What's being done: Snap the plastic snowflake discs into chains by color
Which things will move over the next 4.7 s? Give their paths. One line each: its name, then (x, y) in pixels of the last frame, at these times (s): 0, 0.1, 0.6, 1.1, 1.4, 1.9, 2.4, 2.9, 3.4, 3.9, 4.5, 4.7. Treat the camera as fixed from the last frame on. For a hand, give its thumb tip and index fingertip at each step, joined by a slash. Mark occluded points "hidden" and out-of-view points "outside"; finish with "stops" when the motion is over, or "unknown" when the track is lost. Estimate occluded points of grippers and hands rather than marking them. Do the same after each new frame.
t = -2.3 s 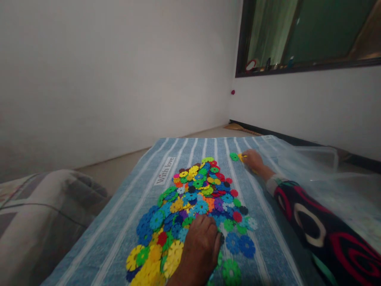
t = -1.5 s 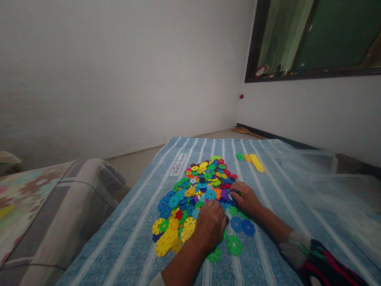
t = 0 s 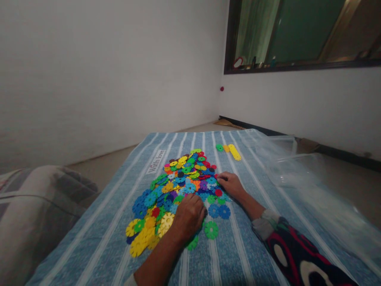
yellow snowflake disc: hidden hidden hidden hidden hidden hidden hidden hidden hidden hidden (187, 195) (194, 189)
left hand: (203, 206)/(203, 211) (200, 203)/(200, 208) (167, 218)/(164, 216) (180, 220)/(181, 214) (181, 219)/(180, 217) (180, 217)/(179, 212) (180, 217)/(176, 216) (180, 217)/(177, 213) (178, 211)/(180, 210) (179, 218)/(175, 216) (185, 195)/(181, 200) (189, 190)/(188, 193)
right hand: (219, 180)/(215, 180) (219, 180)/(215, 181) (219, 180)/(216, 181) (219, 180)/(216, 181) (219, 180)/(216, 181) (218, 180)/(215, 180) (219, 180)/(215, 181) (219, 181)/(216, 182) (219, 181)/(216, 182) (218, 181)/(216, 182) (214, 180)/(211, 180) (203, 189)/(201, 188)

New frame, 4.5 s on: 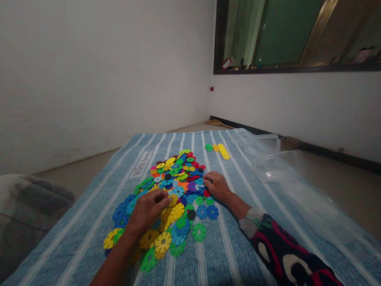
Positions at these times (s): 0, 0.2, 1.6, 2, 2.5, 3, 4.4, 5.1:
yellow snowflake disc: (172, 199) (179, 194) (228, 158) stops
yellow snowflake disc: hidden hidden hidden hidden hidden (169, 204) (175, 204) (226, 160)
left hand: (171, 199)/(167, 205) (175, 195)/(175, 197) (163, 201)/(165, 206) (167, 211)/(165, 214) (170, 213)/(165, 215) (170, 213)/(166, 217) (177, 199)/(175, 200) (173, 195)/(173, 196)
right hand: (203, 182)/(200, 182) (191, 192)/(189, 191) (232, 158)/(230, 156) (233, 161)/(230, 160) (212, 177)/(208, 177) (206, 185)/(203, 182) (189, 202)/(186, 202) (230, 160)/(227, 160)

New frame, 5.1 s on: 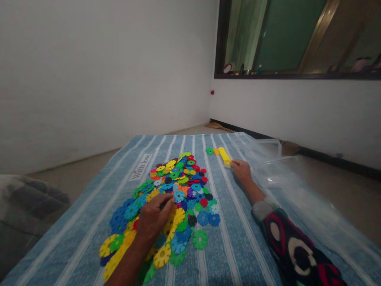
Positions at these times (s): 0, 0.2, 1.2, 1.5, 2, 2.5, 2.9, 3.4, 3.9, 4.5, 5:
small golden-yellow snowflake disc: hidden hidden hidden hidden hidden hidden hidden hidden (178, 206) (184, 195) (185, 195)
left hand: (173, 199)/(174, 200) (171, 199)/(172, 201) (173, 201)/(174, 206) (174, 202)/(174, 206) (169, 201)/(170, 203) (161, 200)/(163, 202) (174, 214)/(173, 214) (176, 212)/(176, 216) (178, 205)/(181, 210) (158, 198)/(161, 197) (156, 198)/(152, 198)
right hand: (231, 163)/(228, 164) (233, 163)/(230, 165) (224, 163)/(229, 159) (225, 162)/(228, 158) (226, 166)/(233, 161) (228, 166)/(233, 163) (231, 168)/(235, 163) (204, 181)/(203, 182) (183, 208)/(182, 208) (188, 197)/(188, 201) (190, 196)/(189, 199)

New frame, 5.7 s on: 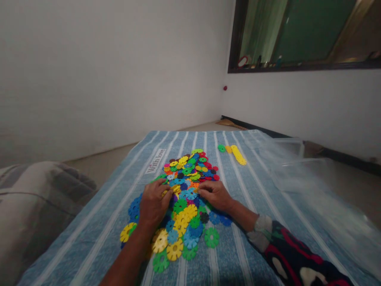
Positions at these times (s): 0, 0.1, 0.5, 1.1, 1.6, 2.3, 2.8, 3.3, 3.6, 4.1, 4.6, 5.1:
small golden-yellow snowflake disc: (196, 190) (195, 190) (195, 191) (219, 160) (229, 149) (229, 150) (230, 153) stops
small golden-yellow snowflake disc: (175, 188) (180, 187) (192, 193) (219, 160) (229, 149) (229, 151) (231, 155) stops
small golden-yellow snowflake disc: hidden hidden hidden hidden hidden hidden hidden hidden hidden (166, 195) (178, 192) (194, 204)
left hand: (173, 189)/(173, 190) (178, 190)/(179, 191) (190, 195)/(191, 195) (183, 192)/(184, 193) (174, 191)/(175, 191) (173, 190)/(173, 192) (158, 191)/(160, 195) (164, 194)/(162, 197) (166, 195)/(163, 198) (166, 196)/(164, 197) (176, 196)/(177, 200) (191, 205)/(192, 209)
right hand: (199, 191)/(198, 195) (198, 192)/(196, 195) (196, 194)/(193, 195) (221, 162)/(219, 163) (232, 149)/(231, 149) (233, 148)/(231, 148) (221, 176)/(219, 177) (217, 182)/(215, 185) (217, 183)/(215, 186) (216, 183)/(215, 186) (211, 186)/(209, 189) (197, 203)/(195, 208)

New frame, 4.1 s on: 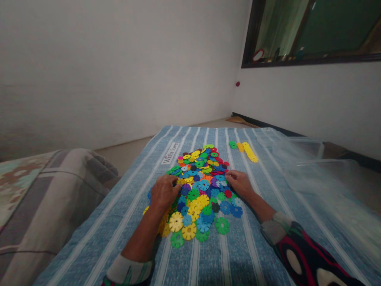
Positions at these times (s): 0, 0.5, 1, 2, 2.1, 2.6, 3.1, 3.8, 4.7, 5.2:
small golden-yellow snowflake disc: (180, 183) (191, 181) (205, 193) (210, 185) (210, 185) (210, 185) (210, 186) (210, 186) (210, 185) (204, 191)
left hand: (179, 184)/(178, 184) (189, 184)/(189, 188) (202, 193)/(204, 197) (182, 203)/(184, 205) (183, 204)/(184, 206) (184, 204)/(186, 204) (184, 203)/(186, 205) (185, 202)/(185, 204) (183, 200)/(186, 201) (199, 187)/(195, 192)
right hand: (226, 176)/(224, 179) (221, 179)/(219, 181) (208, 192)/(206, 196) (212, 185)/(212, 188) (212, 185)/(212, 188) (212, 186)/(212, 188) (211, 186)/(211, 189) (211, 186)/(212, 189) (210, 186)/(211, 188) (207, 191)/(207, 194)

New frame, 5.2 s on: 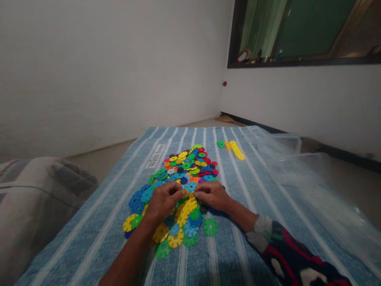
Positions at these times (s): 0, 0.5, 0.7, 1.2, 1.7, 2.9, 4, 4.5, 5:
small golden-yellow snowflake disc: (192, 195) (194, 191) (194, 189) (218, 159) (227, 146) (225, 146) (228, 148) stops
small golden-yellow snowflake disc: (185, 194) (191, 192) (193, 190) (218, 160) (228, 147) (226, 147) (229, 150) stops
left hand: (186, 191)/(181, 197) (192, 192)/(189, 195) (193, 192)/(191, 195) (190, 189)/(190, 193) (189, 191)/(189, 196) (190, 193)/(191, 200) (188, 191)/(189, 197) (190, 194)/(189, 201) (189, 195)/(189, 201)
right hand: (195, 194)/(194, 197) (195, 192)/(195, 194) (195, 192)/(195, 194) (219, 160)/(218, 162) (231, 147)/(229, 147) (228, 151)/(226, 151) (213, 170)/(212, 171) (216, 178)/(213, 180) (216, 180)/(214, 183)

